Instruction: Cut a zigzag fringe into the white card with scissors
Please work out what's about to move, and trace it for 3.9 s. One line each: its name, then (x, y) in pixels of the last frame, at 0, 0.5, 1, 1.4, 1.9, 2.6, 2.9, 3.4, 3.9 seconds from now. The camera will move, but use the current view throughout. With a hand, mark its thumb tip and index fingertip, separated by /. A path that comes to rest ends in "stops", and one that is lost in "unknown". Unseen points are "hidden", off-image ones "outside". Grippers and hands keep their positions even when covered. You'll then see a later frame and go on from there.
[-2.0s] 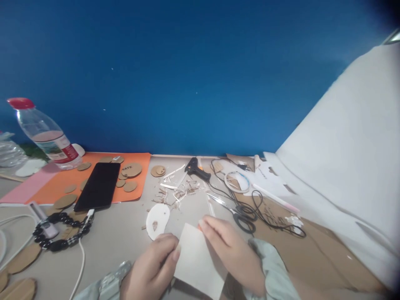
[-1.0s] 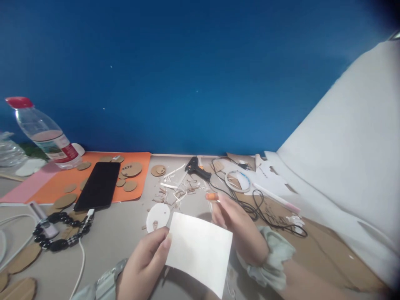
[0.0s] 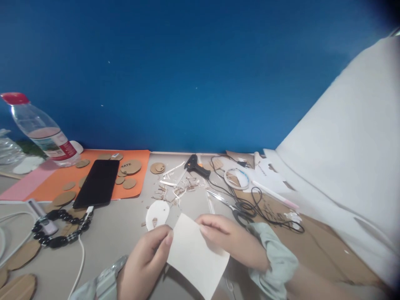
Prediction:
white rectangular card: (196, 255) (194, 255) (198, 248) (186, 227) (187, 235) (183, 232) (185, 238) (182, 235) (185, 240)
left hand: (173, 234)/(171, 254) (173, 234)/(169, 256) (171, 231)/(168, 251) (161, 222)/(164, 238) (159, 219)/(163, 228) (160, 231)/(161, 247) (177, 242)/(179, 242) (177, 237)/(180, 247) (180, 241)/(185, 244)
right hand: (197, 227)/(197, 241) (196, 226)/(198, 231) (220, 191)/(206, 199) (210, 206)/(219, 224) (218, 220)/(221, 238) (202, 226)/(209, 234) (200, 224)/(208, 234) (205, 218)/(208, 227) (199, 226)/(207, 228)

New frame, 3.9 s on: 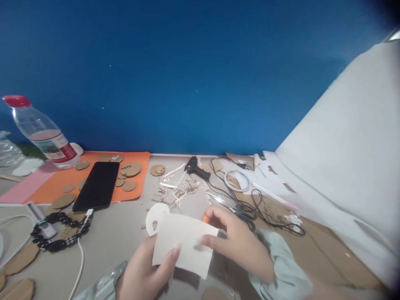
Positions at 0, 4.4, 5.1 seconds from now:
white rectangular card: (185, 243) (192, 232) (192, 232)
left hand: (179, 245)/(185, 247) (176, 247)/(172, 218) (178, 256)/(180, 263)
right hand: (199, 229)/(207, 231) (244, 222)/(189, 234) (208, 248)/(173, 266)

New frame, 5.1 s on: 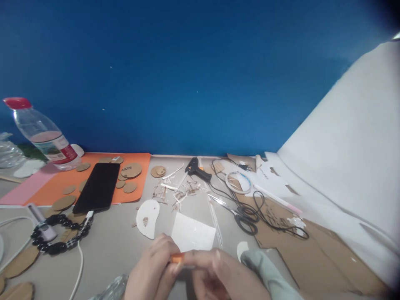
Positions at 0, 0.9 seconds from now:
left hand: (179, 259)/(181, 267) (180, 264)/(183, 279)
right hand: (210, 252)/(174, 270) (213, 234)/(168, 267)

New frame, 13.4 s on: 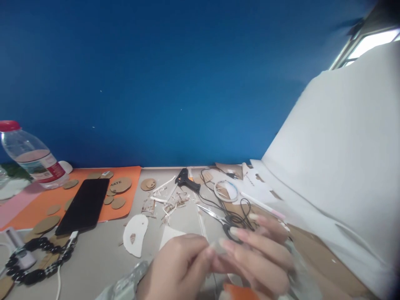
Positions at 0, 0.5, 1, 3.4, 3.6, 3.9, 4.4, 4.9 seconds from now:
white rectangular card: (171, 236) (171, 236) (171, 236) (143, 220) (144, 224) (141, 227) (144, 232) (144, 232)
black-handled scissors: (222, 221) (222, 221) hidden (178, 245) (181, 247) stops
left hand: (213, 243)/(215, 271) (188, 213)/(180, 228) (170, 256)/(160, 254) (163, 229)/(168, 239) (165, 234)/(171, 245) (163, 236)/(170, 245) (164, 241)/(171, 248) (165, 240)/(170, 241)

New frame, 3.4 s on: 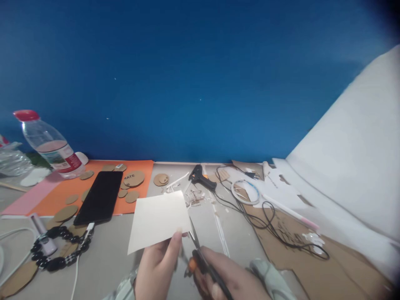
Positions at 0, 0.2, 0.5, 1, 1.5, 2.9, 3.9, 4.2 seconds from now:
white rectangular card: (160, 220) (161, 225) (159, 227) (161, 232) (161, 232) (163, 226) stops
left hand: (180, 231)/(185, 240) (182, 236)/(188, 247) (181, 238)/(187, 247) (182, 243)/(187, 249) (182, 242)/(186, 242) (183, 236)/(187, 236) (181, 233)/(186, 249) (176, 229)/(180, 242)
right hand: (198, 283)/(195, 275) (198, 288)/(194, 278) (205, 291)/(193, 282) unknown

